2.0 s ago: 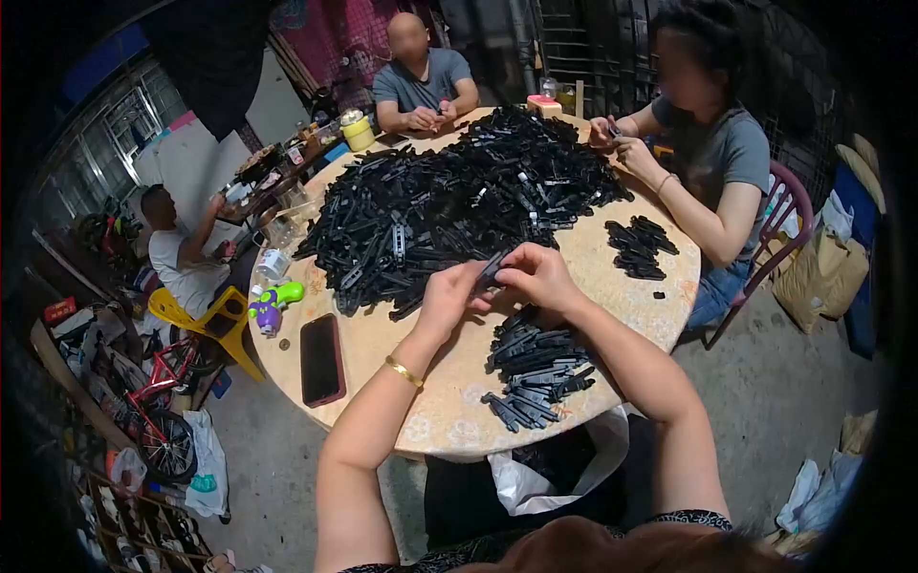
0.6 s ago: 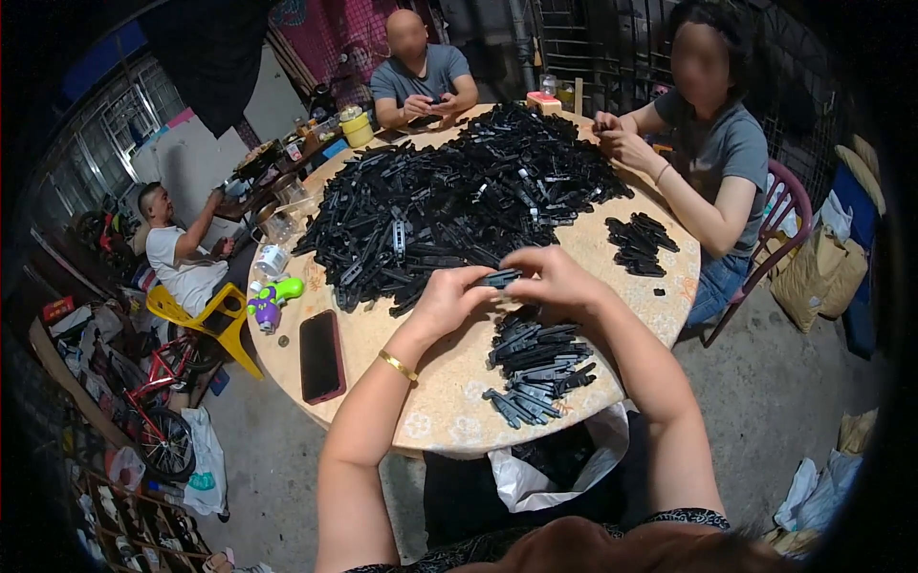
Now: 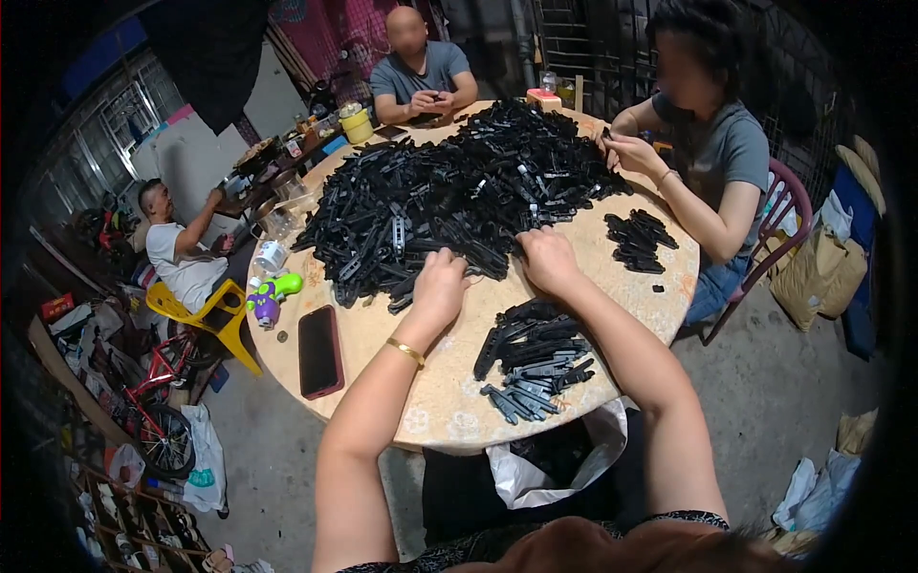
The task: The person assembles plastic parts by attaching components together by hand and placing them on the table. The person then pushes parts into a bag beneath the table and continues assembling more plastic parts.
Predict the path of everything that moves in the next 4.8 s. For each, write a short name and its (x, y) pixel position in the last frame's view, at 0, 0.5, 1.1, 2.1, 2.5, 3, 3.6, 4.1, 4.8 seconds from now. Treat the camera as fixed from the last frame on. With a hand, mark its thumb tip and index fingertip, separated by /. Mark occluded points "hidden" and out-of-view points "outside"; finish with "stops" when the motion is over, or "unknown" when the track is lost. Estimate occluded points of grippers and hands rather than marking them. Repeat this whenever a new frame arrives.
long black plastic part: hidden (472, 267) (481, 265) (493, 271) (489, 272) (510, 302) (504, 307) hidden hidden
left hand: (467, 282)/(462, 267) (476, 266)/(474, 253) (476, 271)/(475, 254) (485, 280)/(485, 260) (482, 280)/(484, 261) (499, 299)/(500, 291) (488, 284)/(486, 265) (483, 264)/(487, 256) (490, 271)/(497, 262)
right hand: (520, 255)/(522, 245) (548, 241)/(524, 219) (505, 249)/(501, 239) (503, 286)/(501, 261) (501, 282)/(504, 266) (552, 230)/(556, 224) (556, 233)/(563, 232) (505, 271)/(491, 244) (500, 275)/(493, 257)

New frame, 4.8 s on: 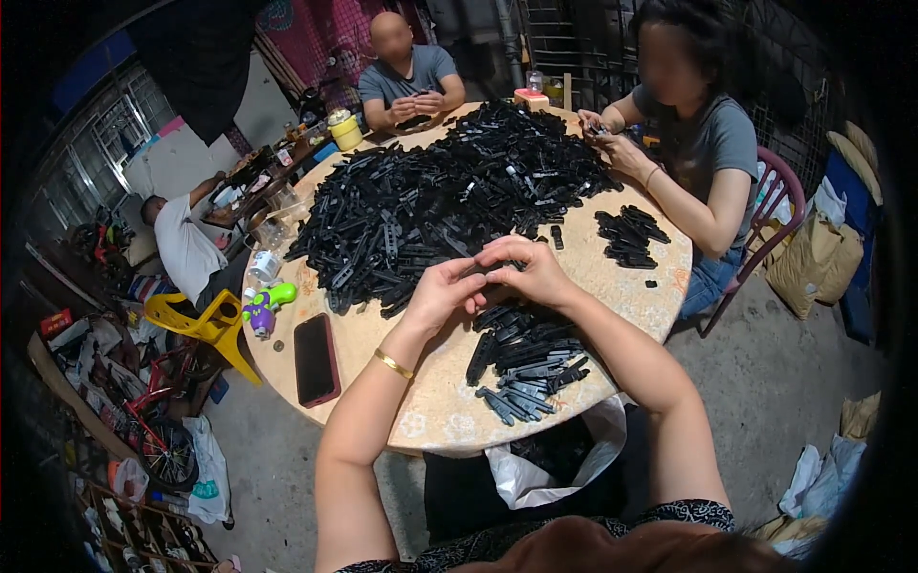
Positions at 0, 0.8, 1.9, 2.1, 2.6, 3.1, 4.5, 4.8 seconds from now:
long black plastic part: hidden hidden (491, 284) (481, 270) (473, 268) (491, 270) hidden hidden
small black plastic clip: (556, 236) (556, 236) (556, 234) (521, 245) hidden hidden hidden hidden
left hand: (481, 273)/(488, 264) (482, 286)/(482, 265) (488, 293)/(482, 275) (475, 266)/(478, 258) (470, 274)/(477, 255) (474, 276)/(474, 252) (472, 276)/(475, 261) (465, 281)/(466, 269)
right hand: (491, 277)/(483, 259) (499, 288)/(493, 263) (560, 235)/(566, 230) (518, 240)/(516, 234) (490, 277)/(483, 261) (489, 285)/(487, 258) (550, 251)/(537, 240) (528, 249)/(523, 228)

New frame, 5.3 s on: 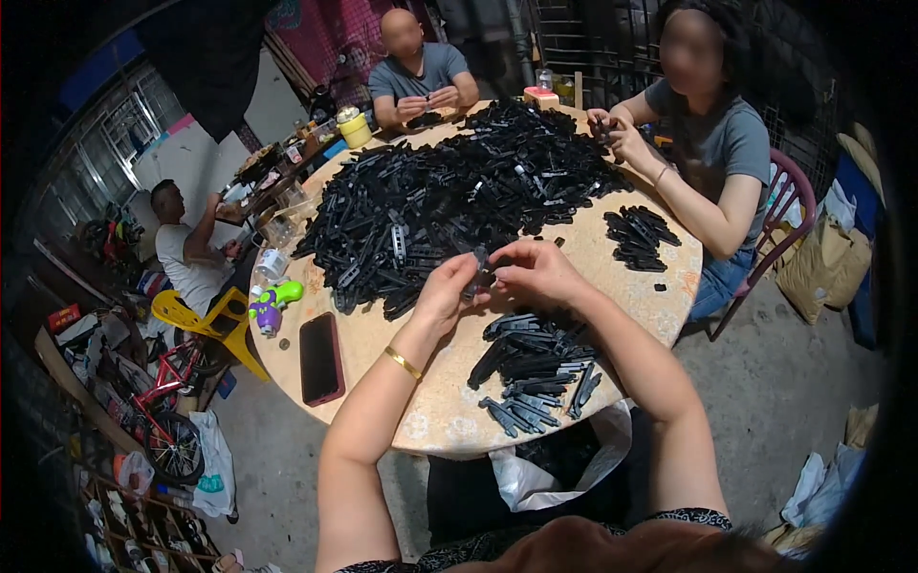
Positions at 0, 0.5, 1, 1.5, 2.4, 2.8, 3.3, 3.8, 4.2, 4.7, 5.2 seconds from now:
long black plastic part: hidden hidden hidden hidden hidden hidden (477, 289) (483, 277) (493, 274) stops
left hand: (473, 257)/(483, 257) (487, 272)/(486, 255) (485, 284)/(487, 260) (488, 286)/(488, 266) (438, 284)/(434, 276) (436, 268)/(438, 257) (474, 264)/(486, 270) (486, 288)/(485, 262) (485, 287)/(486, 265) stops
right hand: (497, 270)/(490, 262) (495, 276)/(499, 262) (499, 292)/(499, 264) (501, 284)/(505, 271) (550, 244)/(550, 235) (508, 269)/(498, 250) (491, 292)/(485, 276) (493, 288)/(488, 267) (498, 294)/(497, 265) (504, 285)/(505, 266) (503, 290)/(512, 273)

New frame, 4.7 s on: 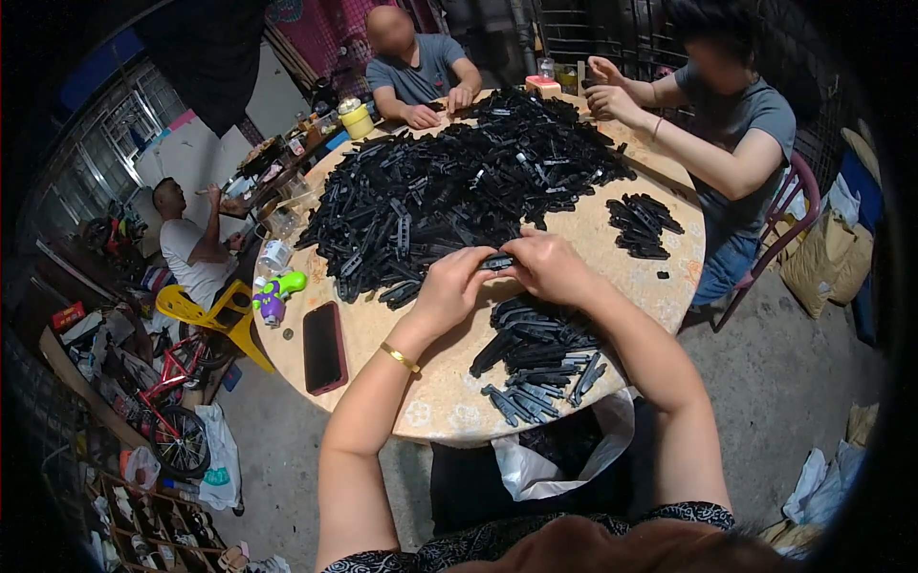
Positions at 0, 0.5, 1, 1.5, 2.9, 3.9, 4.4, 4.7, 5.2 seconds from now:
long black plastic part: (498, 262) (499, 262) (518, 291) (517, 300) hidden hidden hidden hidden hidden
long black plastic part: hidden hidden hidden hidden (489, 263) (486, 265) (515, 300) hidden hidden
left hand: (489, 271)/(489, 250) (488, 277)/(493, 254) (510, 300)/(516, 277) (420, 283)/(412, 271) (487, 275)/(488, 255) (490, 275)/(490, 254) (496, 279)/(506, 273) (462, 254)/(473, 229) (462, 249)/(455, 244)
right hand: (506, 272)/(506, 253) (504, 278)/(514, 260) (542, 219)/(534, 204) (551, 238)/(547, 233) (501, 278)/(493, 244) (503, 274)/(500, 254) (542, 224)/(529, 206) (553, 227)/(543, 218) (567, 226)/(574, 225)

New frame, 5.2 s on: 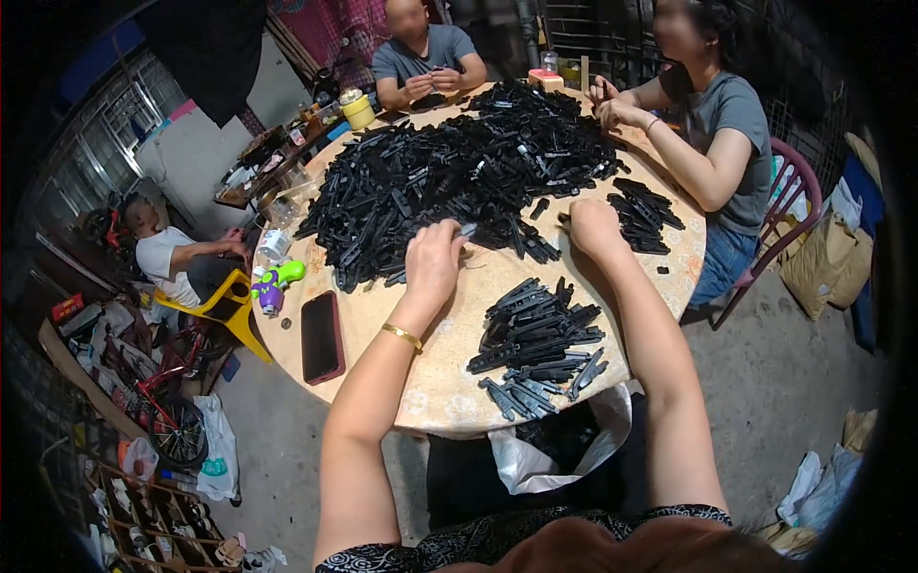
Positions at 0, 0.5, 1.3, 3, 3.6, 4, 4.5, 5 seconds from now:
long black plastic part: (463, 232) (494, 251) (494, 253) hidden hidden hidden hidden hidden
long black plastic part: hidden hidden hidden (442, 252) (486, 246) (484, 243) (487, 245) (494, 254)
left hand: (464, 240)/(457, 234) (493, 252)/(498, 240) (489, 263)/(488, 243) (432, 270)/(441, 239) (475, 243)/(477, 230) (486, 254)/(488, 234) (485, 257)/(482, 236) (490, 262)/(489, 243)
right hand: (570, 220)/(577, 218) (502, 257)/(509, 245) (507, 268)/(505, 241) (544, 224)/(543, 211) (494, 252)/(493, 241) (498, 249)/(502, 241) (504, 250)/(508, 219) (502, 269)/(503, 247)

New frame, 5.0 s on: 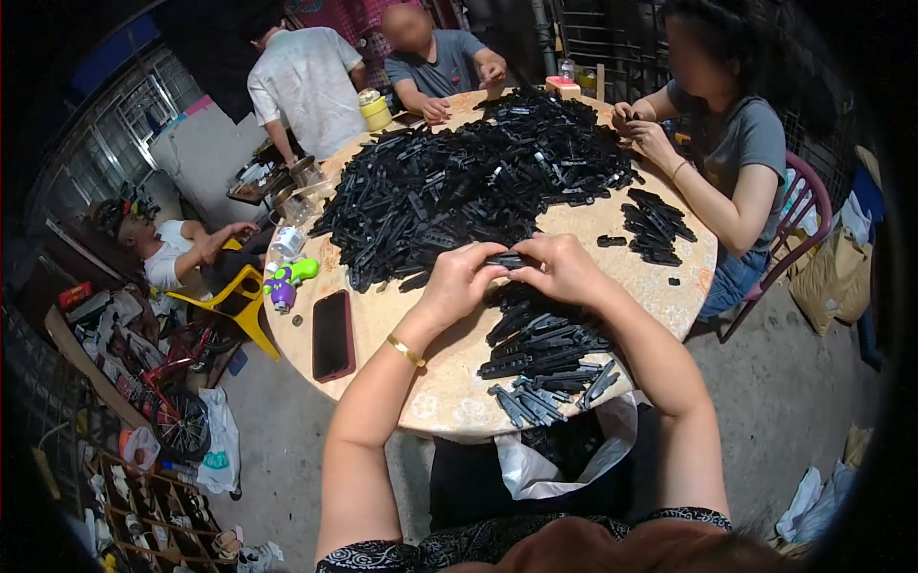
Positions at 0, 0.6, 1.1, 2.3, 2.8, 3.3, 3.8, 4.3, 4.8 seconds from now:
long black plastic part: hidden hidden hidden (460, 240) (506, 250) (509, 239) (506, 260) (504, 260) (516, 272)
left hand: (502, 269)/(502, 250) (506, 272)/(505, 251) (503, 272)/(504, 247) (456, 249)/(454, 232) (497, 247)/(503, 246) (492, 246)/(500, 244) (499, 267)/(496, 247) (503, 267)/(501, 251) (509, 282)/(504, 270)
right hand: (513, 275)/(515, 254) (515, 273)/(516, 253) (517, 267)/(519, 251) (550, 225)/(545, 206) (511, 258)/(513, 255) (511, 248)/(515, 247) (515, 272)/(514, 246) (520, 271)/(517, 251) (564, 283)/(556, 256)

